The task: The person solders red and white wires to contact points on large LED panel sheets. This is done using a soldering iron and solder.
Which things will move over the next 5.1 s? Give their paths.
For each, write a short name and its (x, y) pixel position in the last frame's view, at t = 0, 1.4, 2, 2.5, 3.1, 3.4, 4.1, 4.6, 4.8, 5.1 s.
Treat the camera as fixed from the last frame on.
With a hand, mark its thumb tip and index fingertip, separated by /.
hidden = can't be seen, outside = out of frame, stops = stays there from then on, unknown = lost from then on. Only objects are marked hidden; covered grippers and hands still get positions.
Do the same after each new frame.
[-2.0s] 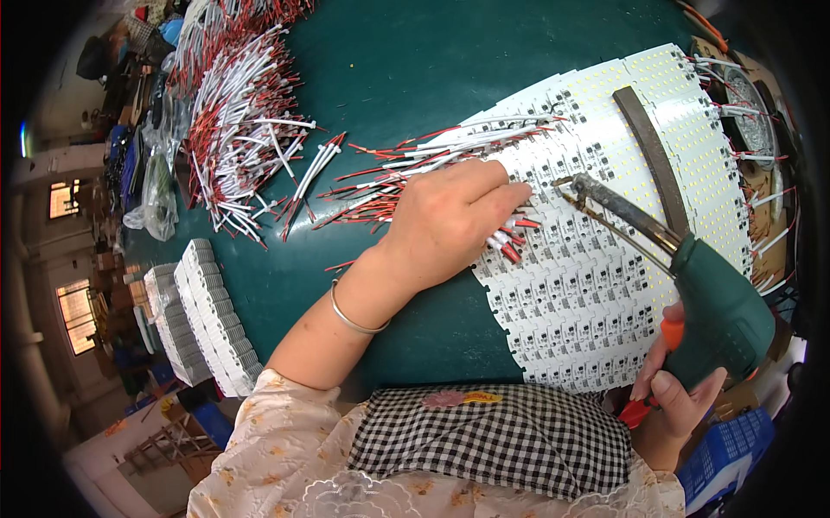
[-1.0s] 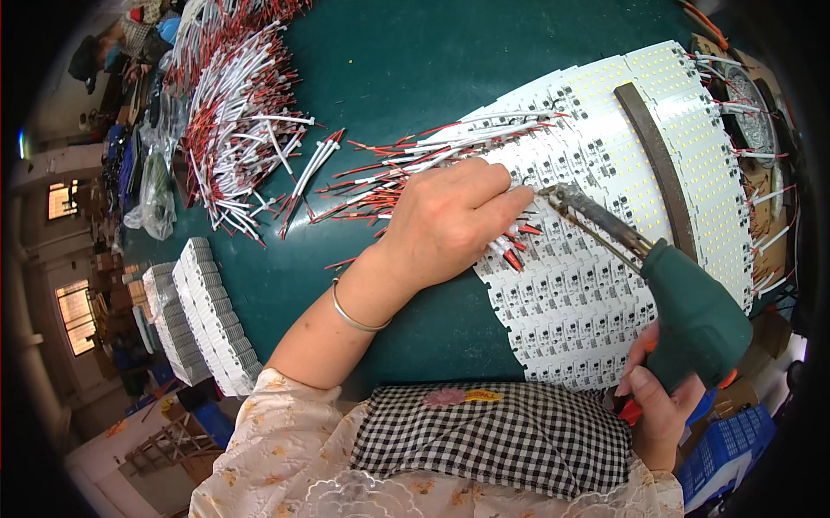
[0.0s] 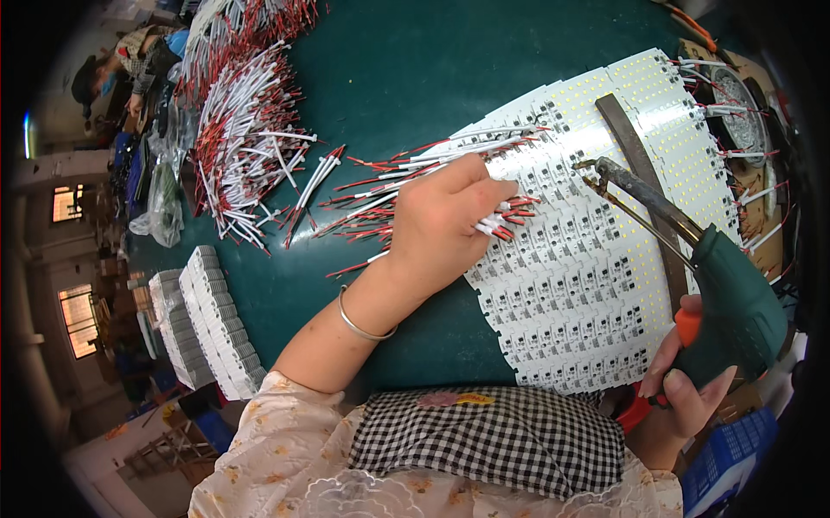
green soldering gun: (726, 278) (685, 271) (682, 269) (675, 265) (695, 267) (700, 268) (682, 287) (680, 292) (702, 285) (678, 288)
left hand: (481, 211)/(508, 187) (476, 207)/(514, 188) (479, 210)/(512, 189) (477, 208)/(514, 189) (477, 210)/(517, 188) (475, 211)/(517, 188) (478, 211)/(524, 195) stops
right hand: (675, 373)/(694, 300) (645, 355)/(664, 293) (637, 356)/(656, 295) (635, 354)/(650, 292) (643, 352)/(663, 295) (658, 349)/(679, 287) (635, 372)/(655, 310) (627, 372)/(647, 319) (649, 370)/(672, 309) (633, 372)/(651, 317)

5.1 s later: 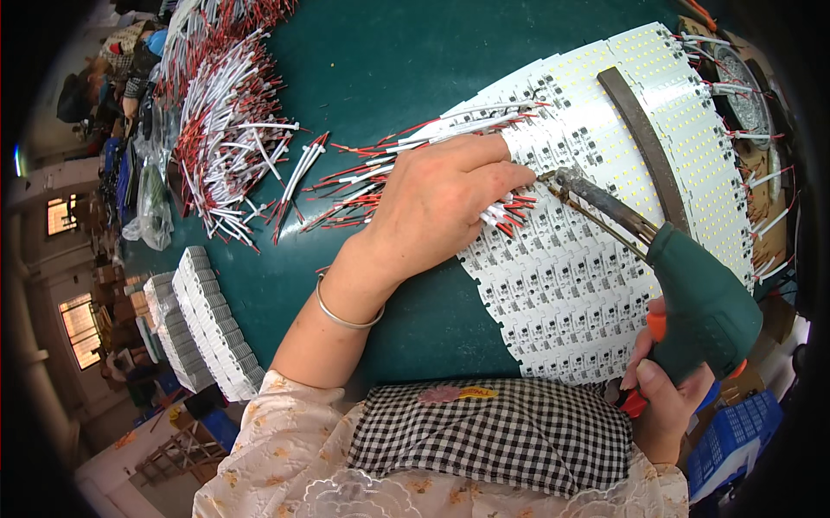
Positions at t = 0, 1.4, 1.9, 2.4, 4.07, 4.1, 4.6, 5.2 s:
green soldering gun: (689, 275) hidden hidden (743, 268) (694, 261) (694, 261) (738, 271) (702, 295)
small bundle of red and white wires: (497, 212) (449, 191) (479, 204) (521, 207) (522, 219) (521, 219) (520, 220) (513, 224)
left hand: (486, 196)/(521, 176) (480, 177)/(478, 166) (467, 196)/(515, 162) (505, 190)/(532, 158) (505, 202)/(538, 167) (505, 201)/(538, 166) (504, 198)/(537, 166) (506, 201)/(535, 176)

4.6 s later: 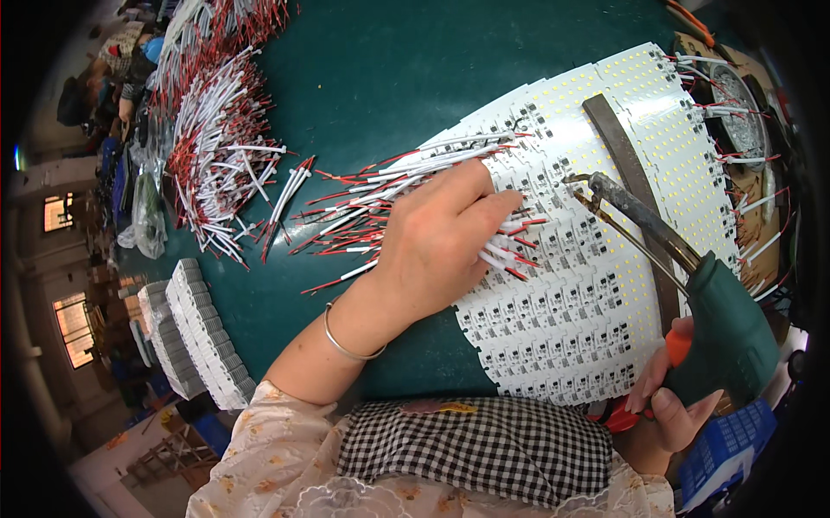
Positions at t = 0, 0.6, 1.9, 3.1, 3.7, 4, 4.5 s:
green soldering gun: (721, 300) (683, 322) (762, 291) (702, 290) (694, 287) (688, 286) (712, 280)
small bundle of red and white wires: (498, 249) (491, 252) (435, 194) (514, 246) stops
left hand: (483, 226)/(516, 196) (485, 228)/(514, 205) (462, 186)/(470, 163) (499, 213)/(521, 195) stops
right hand: (665, 386)/(684, 311) (629, 397)/(647, 339) (697, 386)/(722, 297) (655, 375)/(676, 305) (641, 382)/(662, 312) (635, 383)/(659, 313) (659, 366)/(677, 302)

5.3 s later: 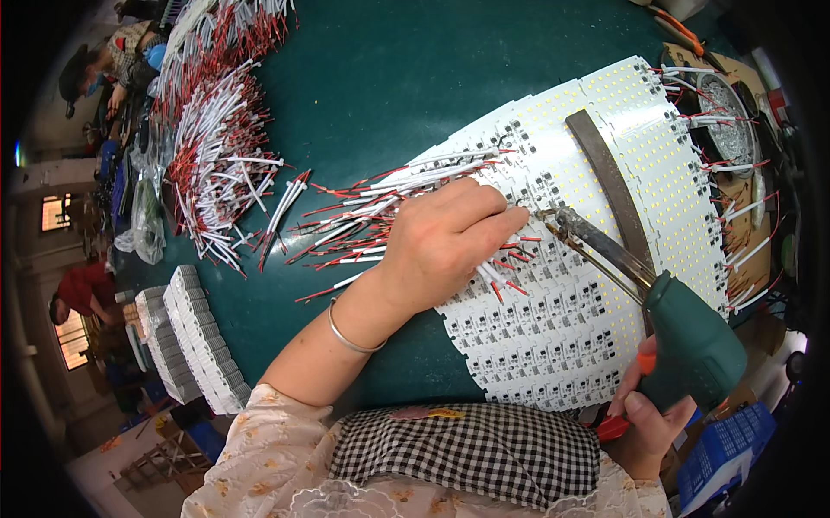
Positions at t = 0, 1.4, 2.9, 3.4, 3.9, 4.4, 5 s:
green soldering gun: (680, 317) (698, 313) (690, 296) (677, 287) (713, 293) (699, 314) (679, 314)
small bundle of red and white wires: (494, 268) (414, 214) (509, 237) (508, 239) (512, 241) (500, 248) (518, 261)
left hand: (493, 235)/(516, 214) (453, 199)/(444, 164) (475, 221)/(530, 194) (478, 220)/(528, 193) (480, 220)/(529, 194) (495, 221)/(530, 200) (501, 230)/(538, 205)
right hand: (635, 395)/(654, 336) (640, 396)/(667, 328) (641, 379)/(664, 315) (630, 376)/(654, 309) (664, 374)/(683, 311) (650, 391)/(673, 330) (627, 392)/(649, 333)

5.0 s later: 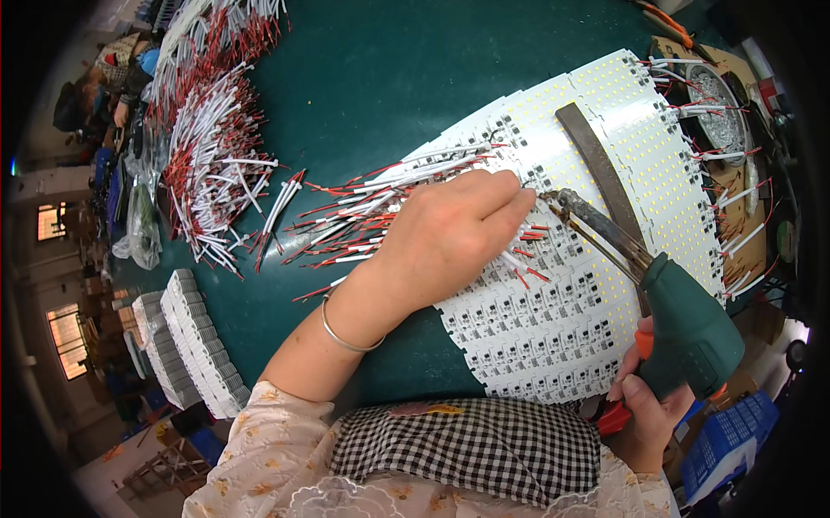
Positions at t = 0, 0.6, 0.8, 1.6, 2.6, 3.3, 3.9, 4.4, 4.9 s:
green soldering gun: (676, 302) (714, 296) (720, 300) (619, 347) (605, 338) (587, 330) (621, 340) (607, 354) (593, 348)
small bundle of red and white wires: (514, 254) (522, 256) (515, 252) (409, 319) stops
left hand: (495, 224)/(531, 197) (507, 225)/(531, 198) (501, 228)/(528, 198) (394, 304)/(411, 292) (395, 301)/(417, 287) (393, 298)/(421, 287) (389, 300)/(419, 287) (391, 298)/(424, 291) (396, 300)/(422, 292)
right hand: (627, 381)/(646, 323) (661, 374)/(682, 310) (663, 382)/(687, 313) (571, 426)/(601, 352) (556, 419)/(590, 348) (543, 411)/(572, 348) (567, 420)/(601, 348) (562, 428)/(589, 367) (551, 423)/(575, 369)

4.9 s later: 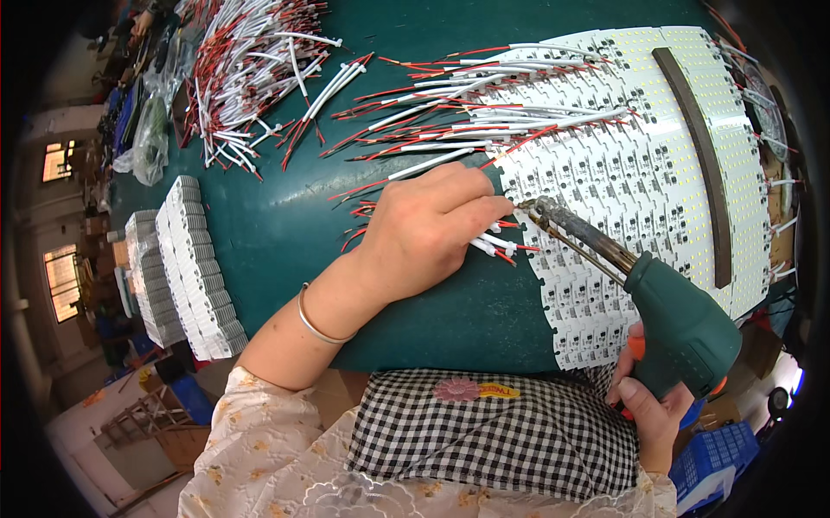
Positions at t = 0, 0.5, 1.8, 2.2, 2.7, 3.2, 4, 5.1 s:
green soldering gun: (665, 300) (718, 287) (708, 283) (687, 283) (673, 272) (713, 274) (682, 302) (744, 286)
small bundle of red and white wires: (482, 241) (482, 248) (504, 234) (502, 227) (499, 225) (500, 230) (493, 230) (497, 246)
left hand: (460, 217)/(501, 204) (461, 224)/(500, 206) (467, 207)/(511, 191) (466, 204)/(512, 190) (464, 203)/(512, 191) (468, 206)/(514, 192) (465, 204)/(516, 200) (488, 217)/(522, 193)
right hand: (618, 385)/(641, 326) (666, 375)/(682, 309) (662, 372)/(679, 304) (644, 374)/(659, 308) (631, 365)/(651, 301) (671, 361)/(684, 296) (636, 385)/(648, 334) (689, 379)/(702, 305)

